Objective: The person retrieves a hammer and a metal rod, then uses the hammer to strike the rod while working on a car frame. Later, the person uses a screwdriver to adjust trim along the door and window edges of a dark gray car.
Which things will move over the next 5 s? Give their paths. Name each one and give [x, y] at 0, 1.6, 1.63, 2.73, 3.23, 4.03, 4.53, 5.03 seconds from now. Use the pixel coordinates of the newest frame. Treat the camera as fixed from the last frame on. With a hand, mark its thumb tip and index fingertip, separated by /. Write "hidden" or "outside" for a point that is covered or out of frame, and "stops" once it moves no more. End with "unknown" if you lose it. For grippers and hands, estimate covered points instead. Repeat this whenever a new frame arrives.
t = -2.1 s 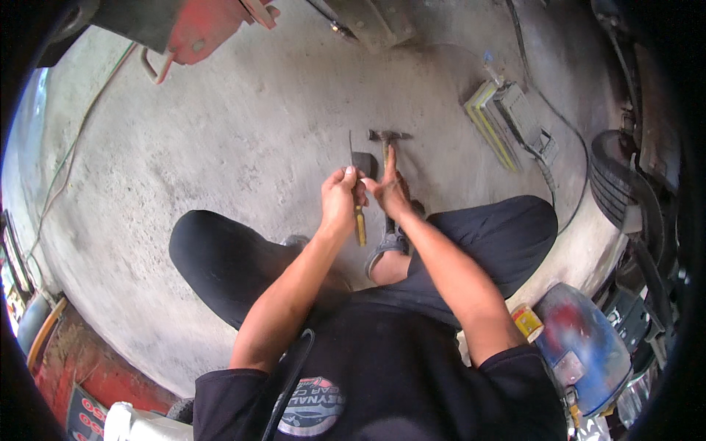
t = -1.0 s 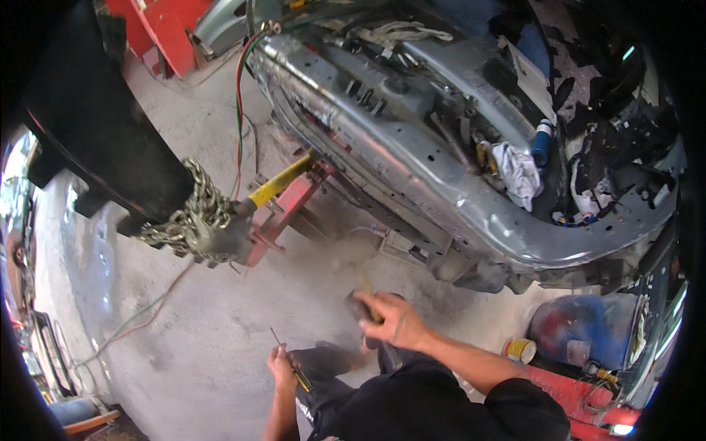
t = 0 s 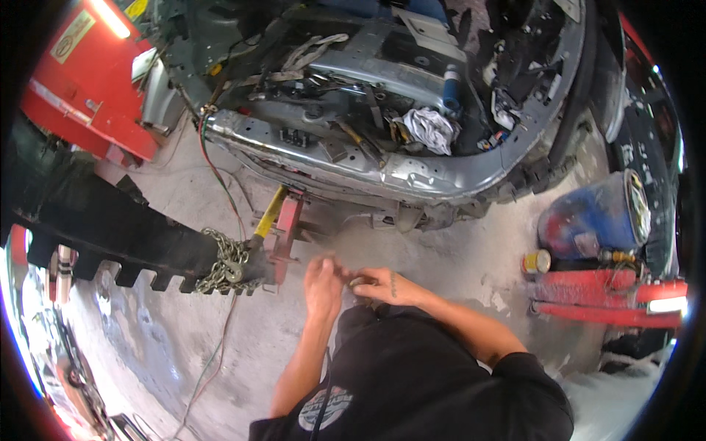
yellow-and-black handled screwdriver: [349, 278] [548, 267] [551, 265] [582, 151] [580, 164] [597, 119] [591, 98] [592, 95]
left hand: [330, 262]/[335, 257] [534, 220]/[532, 223] [534, 221]/[531, 224] [541, 126]/[541, 129] [542, 101]/[541, 103] [558, 79]/[558, 81] [560, 66]/[559, 67] [570, 58]/[570, 60]
right hand: [361, 280]/[354, 273] [552, 264]/[548, 259] [554, 260]/[550, 257] [582, 152]/[580, 155] [579, 162]/[579, 164] [596, 117]/[596, 120] [591, 97]/[590, 99] [593, 94]/[592, 96]

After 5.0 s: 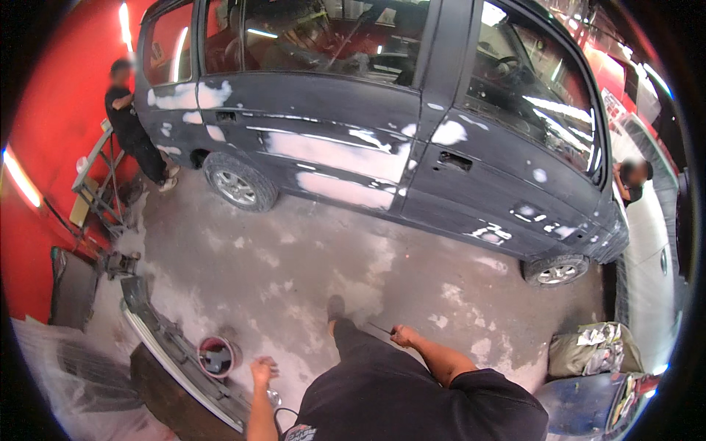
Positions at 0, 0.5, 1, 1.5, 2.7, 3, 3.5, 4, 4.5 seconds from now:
yellow-and-black handled screwdriver: [388, 332] [333, 250] [322, 252] [250, 191] [206, 107] [200, 101] [197, 97] stops
left hand: [270, 363]/[271, 360] [265, 349]/[265, 349] [222, 294]/[226, 291] [184, 170]/[184, 172] [206, 81]/[205, 68] [206, 81]/[206, 68] [206, 81]/[206, 69] [207, 81]/[206, 71] [204, 82]/[205, 76]
right hand: [391, 337]/[392, 334] [331, 255]/[332, 253] [324, 256]/[323, 254] [251, 197]/[254, 195] [200, 117]/[207, 109] [194, 110]/[201, 103] [192, 105]/[199, 98] stops

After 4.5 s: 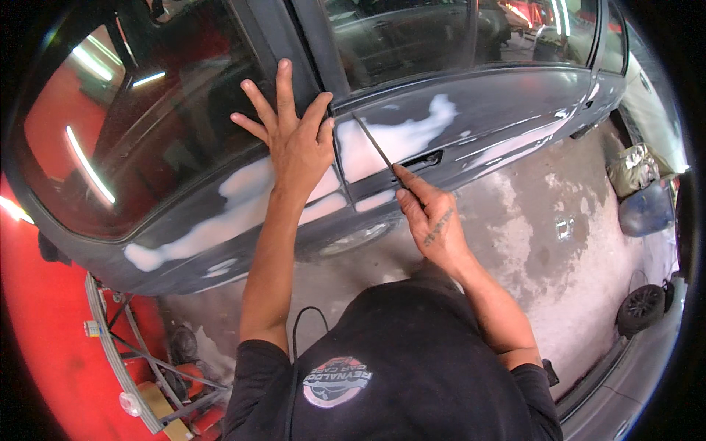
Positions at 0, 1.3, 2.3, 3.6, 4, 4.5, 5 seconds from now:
yellow-and-black handled screwdriver: [390, 168] [385, 170] [378, 170] stops
right hand: [405, 194]/[401, 167] [399, 196]/[394, 171] [384, 196]/[378, 178] [382, 195]/[374, 177] stops

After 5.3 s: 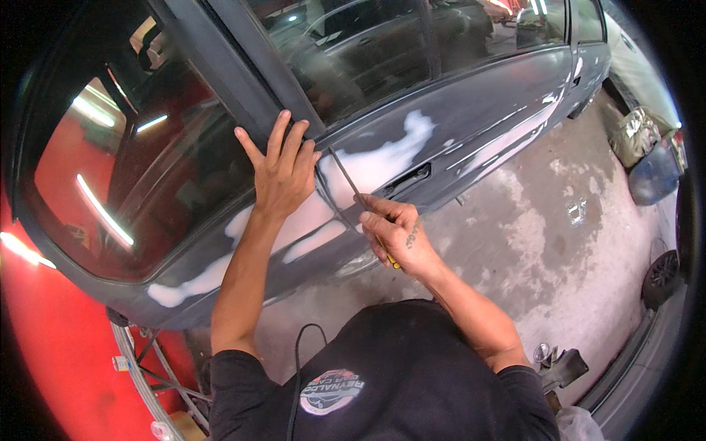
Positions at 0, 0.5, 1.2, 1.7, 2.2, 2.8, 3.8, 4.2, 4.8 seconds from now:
yellow-and-black handled screwdriver: [359, 197] [377, 189] [376, 186] [377, 185] [377, 185] [380, 184] [380, 184] [375, 185] [368, 191]
right hand: [365, 216]/[357, 202] [381, 213]/[380, 194] [381, 207]/[378, 189] [380, 209]/[378, 191] [382, 207]/[381, 190] [385, 205]/[381, 188] [387, 209]/[384, 189] [387, 208]/[384, 188] [374, 216]/[374, 195]

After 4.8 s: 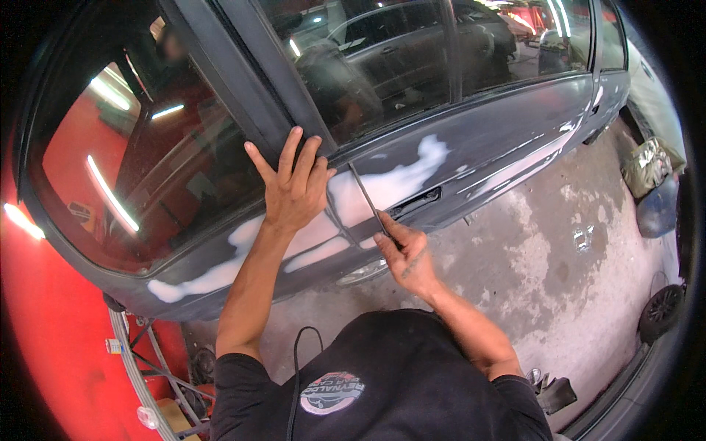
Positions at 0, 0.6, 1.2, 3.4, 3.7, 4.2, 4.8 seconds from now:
yellow-and-black handled screwdriver: [376, 213] [372, 213] [376, 212] [595, 180] [607, 130] [604, 108] [602, 104]
left hand: [332, 173]/[323, 166] [334, 173]/[323, 169] [335, 173]/[325, 167] [589, 157]/[588, 161] [605, 115]/[606, 123] [597, 91]/[597, 99] [594, 90]/[594, 95]
right hand: [379, 239]/[381, 216] [376, 238]/[374, 220] [378, 237]/[382, 214] [598, 191]/[594, 177] [610, 146]/[608, 135] [611, 121]/[606, 107] [611, 116]/[605, 103]

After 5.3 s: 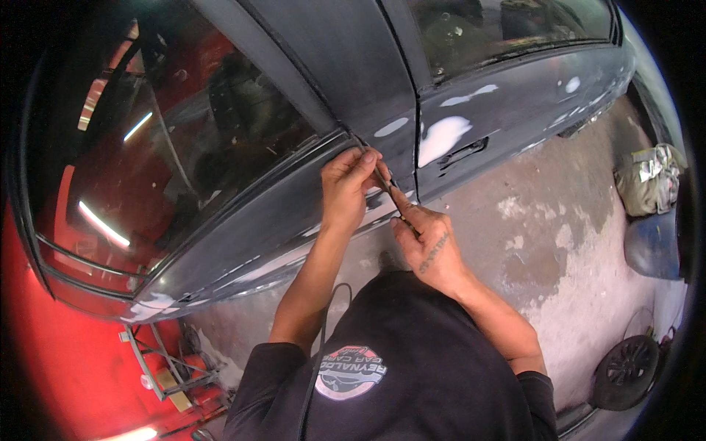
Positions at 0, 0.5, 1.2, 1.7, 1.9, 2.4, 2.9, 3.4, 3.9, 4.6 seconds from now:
yellow-and-black handled screwdriver: [389, 191] [390, 186] [390, 189] [390, 185] [386, 185] [391, 191] [389, 202] [389, 208] [383, 199] [396, 180]
right hand: [400, 224]/[397, 190] [404, 221]/[403, 187] [405, 221]/[400, 189] [403, 223]/[400, 189] [401, 225]/[399, 189] [403, 222]/[400, 194] [400, 230]/[395, 199] [397, 226]/[388, 203] [393, 219]/[387, 193] [416, 205]/[404, 180]

